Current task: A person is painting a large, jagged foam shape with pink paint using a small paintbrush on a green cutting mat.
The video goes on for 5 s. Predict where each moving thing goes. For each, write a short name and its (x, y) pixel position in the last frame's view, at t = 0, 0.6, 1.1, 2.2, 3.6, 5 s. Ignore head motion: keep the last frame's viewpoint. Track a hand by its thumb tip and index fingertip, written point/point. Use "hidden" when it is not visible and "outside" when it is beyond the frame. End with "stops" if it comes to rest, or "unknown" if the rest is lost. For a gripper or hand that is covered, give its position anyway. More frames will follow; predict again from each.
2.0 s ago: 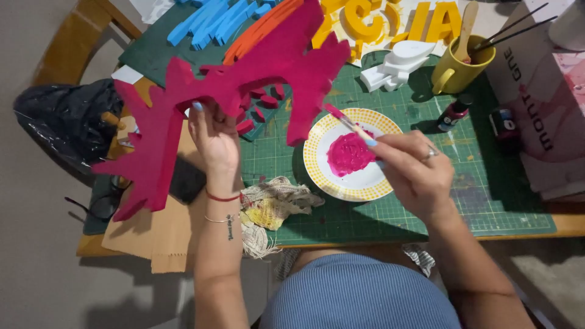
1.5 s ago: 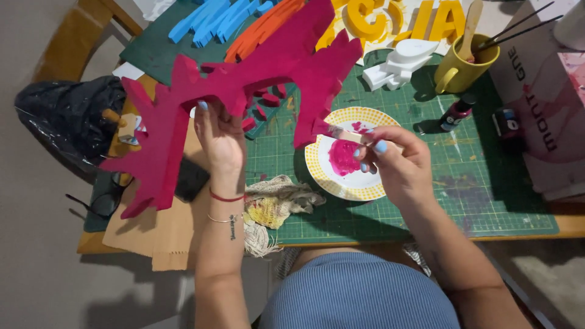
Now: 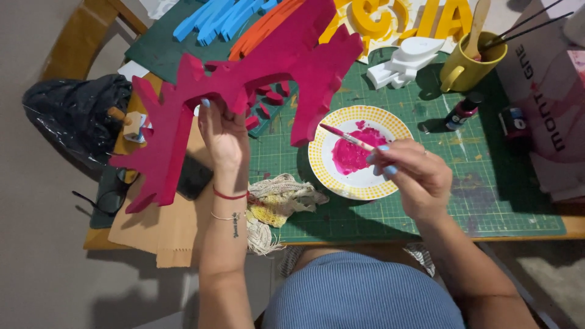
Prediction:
large jagged pink foam shape: (219, 82) (217, 80) (217, 81) (216, 81) (201, 91) (224, 97)
small wooden-handled paintbrush: (360, 144) (364, 143) (354, 145) (352, 141) (413, 132) (387, 150)
left hand: (208, 104)/(211, 98) (205, 101)/(211, 105) (208, 98)/(216, 108) (208, 97)/(211, 96) (209, 101)/(204, 98) (231, 107)/(237, 97)
right hand: (385, 168)/(380, 150) (383, 168)/(377, 153) (366, 157)/(359, 137) (366, 156)/(355, 147) (429, 150)/(424, 130) (385, 155)/(381, 144)

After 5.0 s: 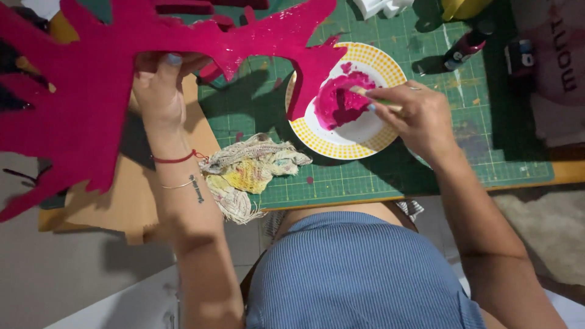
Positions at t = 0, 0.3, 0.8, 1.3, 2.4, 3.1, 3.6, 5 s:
large jagged pink foam shape: (165, 37) (159, 43) (140, 46) (148, 52) (124, 41) (141, 30) (149, 29) (147, 31)
small wooden-handled paintbrush: (377, 99) (374, 104) (410, 92) (389, 97) (392, 92) (419, 81) (401, 85) (369, 104)
left hand: (177, 51)/(184, 37) (176, 55)/(185, 54) (158, 61)/(161, 38) (169, 64)/(163, 39) (141, 60)/(135, 32) (164, 51)/(170, 38) (163, 48)/(166, 47) (171, 55)/(178, 44)
right hand: (374, 105)/(371, 91) (375, 114)/(372, 100) (423, 99)/(418, 92) (399, 122)/(396, 110) (406, 112)/(398, 105) (437, 88)/(420, 90) (412, 89)/(404, 82) (390, 122)/(376, 115)

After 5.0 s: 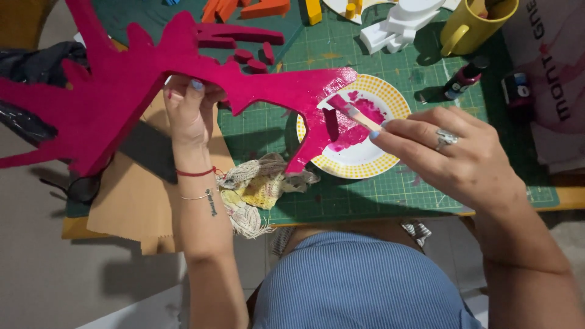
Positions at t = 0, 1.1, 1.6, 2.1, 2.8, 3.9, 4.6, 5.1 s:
large jagged pink foam shape: (183, 62) (186, 82) (183, 83) (183, 84) (180, 82) (178, 98) (169, 149) (170, 152)
small wooden-handled paintbrush: (373, 126) (405, 107) (389, 88) (386, 85) (445, 73) (399, 102) (341, 131) (350, 143)
left hand: (200, 82)/(206, 73) (212, 87)/(208, 69) (208, 86)/(207, 77) (211, 83)/(209, 73) (206, 79)/(208, 71) (203, 115)/(206, 111) (196, 150)/(180, 144) (187, 153)/(175, 139)
right hand: (392, 143)/(380, 136) (425, 110)/(418, 108) (407, 94)/(401, 86) (407, 90)/(399, 85) (465, 73)/(461, 70) (425, 113)/(419, 103) (359, 141)/(354, 134) (370, 148)/(361, 143)

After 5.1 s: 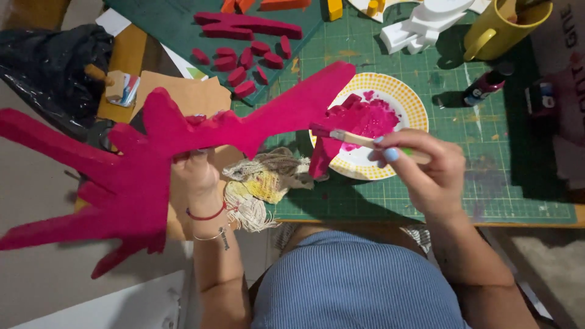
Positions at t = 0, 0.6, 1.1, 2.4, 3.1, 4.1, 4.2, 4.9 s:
large jagged pink foam shape: (183, 139) (178, 140) (178, 140) (185, 149) (177, 167) (160, 156) (153, 141) (158, 126)
small wooden-handled paintbrush: (367, 143) (379, 140) (404, 132) (391, 102) (441, 96) (455, 65) (461, 66) (404, 105)
left hand: (200, 141)/(189, 126) (192, 137)/(181, 127) (192, 137)/(182, 127) (195, 144)/(195, 138) (168, 144)/(209, 137) (154, 143)/(155, 129) (163, 137)/(157, 122) (166, 140)/(157, 112)
right hand: (389, 149)/(379, 143) (398, 146)/(390, 141) (426, 135)/(419, 131) (413, 111)/(409, 98) (469, 97)/(464, 92) (495, 45)/(487, 51) (508, 51)/(497, 59) (430, 132)/(420, 107)

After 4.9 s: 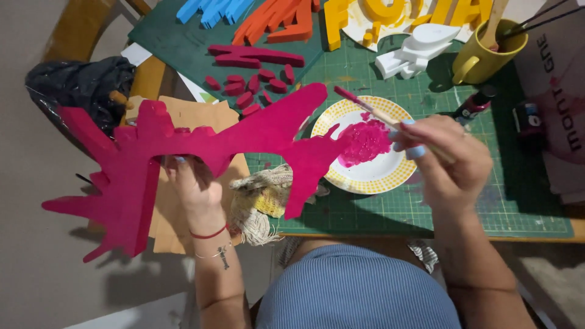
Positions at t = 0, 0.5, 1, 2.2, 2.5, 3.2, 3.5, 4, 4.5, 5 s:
large jagged pink foam shape: (174, 145) (174, 145) (170, 136) (173, 144) (173, 144) (175, 163) (173, 163) (181, 169) (180, 165) (177, 163)
small wooden-handled paintbrush: (391, 123) (388, 119) (396, 123) (405, 133) (409, 130) (378, 133) (406, 131) (370, 129) (400, 131) (414, 126)
left hand: (180, 157)/(173, 133) (183, 157)/(174, 134) (175, 150)/(169, 129) (190, 151)/(183, 135) (191, 152)/(185, 135) (192, 162)/(172, 149) (192, 157)/(171, 146) (205, 156)/(193, 155) (195, 162)/(187, 153) (190, 161)/(184, 152)
right hand: (415, 147)/(406, 125) (413, 139)/(405, 121) (419, 144)/(413, 128) (435, 138)/(429, 134) (438, 137)/(433, 131) (407, 134)/(399, 129) (433, 133)/(426, 127) (393, 132)/(386, 126) (424, 131)/(416, 126) (437, 127)/(432, 123)

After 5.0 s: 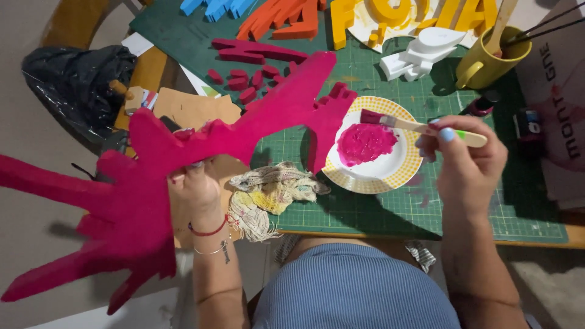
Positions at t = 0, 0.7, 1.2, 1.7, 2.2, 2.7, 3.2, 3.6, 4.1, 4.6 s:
large jagged pink foam shape: (178, 156) (186, 162) (182, 167) (189, 160) (93, 117) (125, 85) (194, 92) (204, 92) (213, 94) (227, 94)
small wooden-handled paintbrush: (420, 128) (388, 141) (406, 134) (396, 127) (425, 124) (427, 121) (399, 124) (324, 115) (290, 114) (254, 40)
left hand: (192, 155)/(187, 146) (210, 151)/(202, 151) (221, 150)/(209, 155) (210, 151)/(212, 150) (104, 133)/(113, 132) (146, 94)/(146, 87) (198, 108)/(209, 103) (208, 112)/(217, 109) (214, 116)/(224, 111) (222, 124)/(236, 122)
right hand: (444, 130)/(438, 126) (411, 147)/(406, 141) (429, 136)/(424, 133) (418, 131)/(414, 125) (450, 130)/(450, 125) (459, 128)/(456, 122) (425, 128)/(424, 119) (344, 121)/(347, 113) (309, 132)/(301, 122) (272, 59)/(261, 52)

